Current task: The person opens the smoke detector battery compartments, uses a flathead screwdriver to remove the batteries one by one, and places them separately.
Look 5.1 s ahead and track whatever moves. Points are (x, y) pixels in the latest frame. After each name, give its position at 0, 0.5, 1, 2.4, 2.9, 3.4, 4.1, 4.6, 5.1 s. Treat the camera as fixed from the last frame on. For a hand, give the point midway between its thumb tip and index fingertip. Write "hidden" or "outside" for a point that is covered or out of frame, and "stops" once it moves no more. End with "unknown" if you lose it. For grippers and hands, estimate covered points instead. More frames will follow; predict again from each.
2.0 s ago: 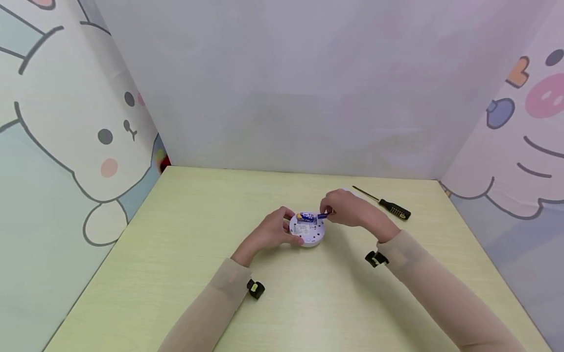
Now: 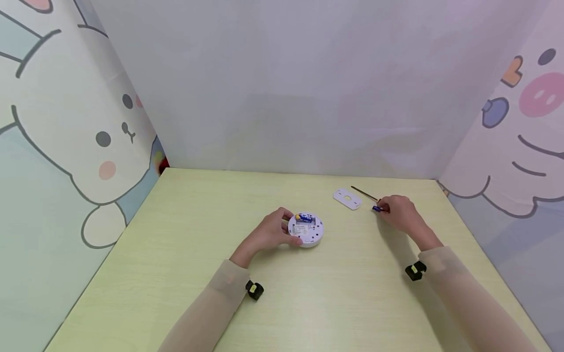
right hand: (383, 211) (384, 212) (384, 212) (341, 204) (314, 212) (305, 217) stops

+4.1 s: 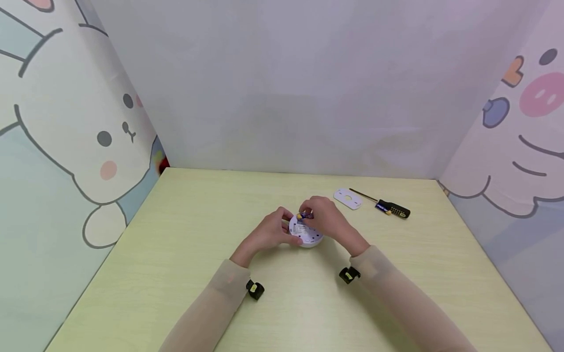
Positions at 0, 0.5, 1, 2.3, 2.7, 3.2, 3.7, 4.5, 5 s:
blue and gold battery: (303, 216) (304, 216) (303, 215) (370, 204) (374, 207) (373, 209) (373, 210) (378, 211) hidden
right hand: (303, 219) (302, 220) (303, 219) (372, 208) (378, 212) (377, 212) (377, 211) (373, 199) (358, 193)

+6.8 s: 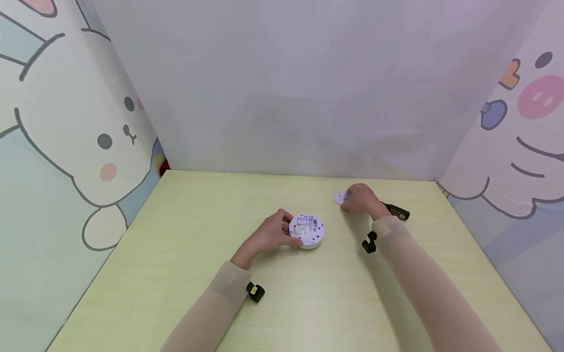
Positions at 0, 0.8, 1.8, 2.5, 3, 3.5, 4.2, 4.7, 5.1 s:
white mounting plate cover: (343, 198) (340, 193) (338, 209) stops
right hand: (348, 200) (343, 195) (339, 214) stops

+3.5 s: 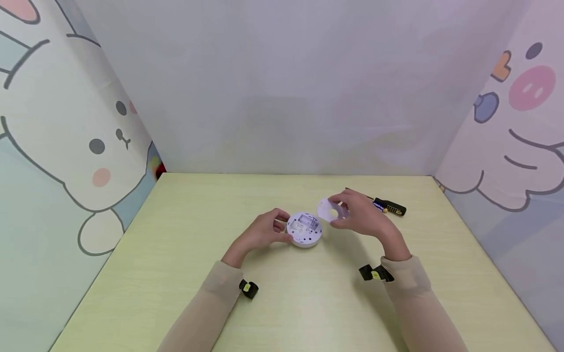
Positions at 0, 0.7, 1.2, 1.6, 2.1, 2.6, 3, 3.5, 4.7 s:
white mounting plate cover: (330, 210) (332, 210) (331, 211) (331, 210) (331, 210) (329, 210) (320, 210) (307, 217) (304, 226)
right hand: (332, 215) (332, 215) (333, 215) (333, 215) (332, 215) (329, 214) (320, 214) (308, 221) (303, 229)

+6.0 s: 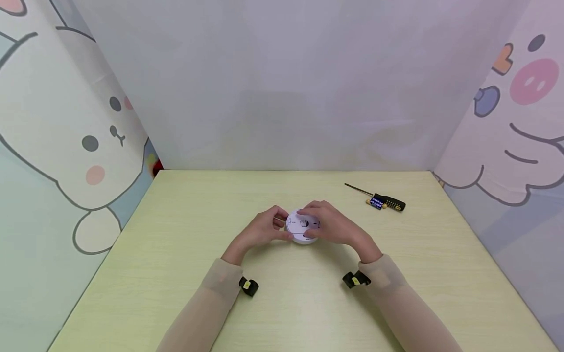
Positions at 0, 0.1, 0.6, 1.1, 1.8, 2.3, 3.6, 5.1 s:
right hand: (301, 226) (301, 226) (309, 220) (315, 227) (312, 228) (313, 230) (315, 229) (321, 229)

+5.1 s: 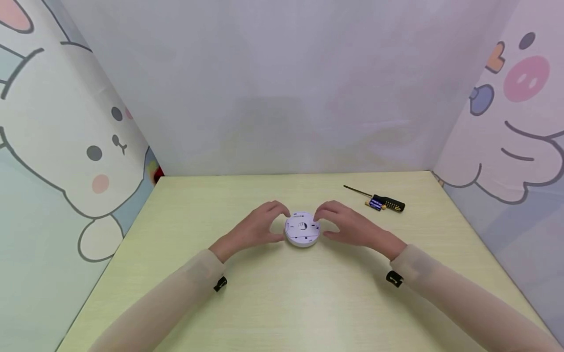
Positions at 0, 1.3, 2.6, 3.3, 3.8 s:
round white smoke detector: (302, 231) (302, 229) (304, 225) (301, 211) (300, 212)
left hand: (286, 230) (291, 236) (292, 231) (289, 211) (288, 209)
right hand: (320, 231) (315, 237) (315, 228) (311, 209) (310, 207)

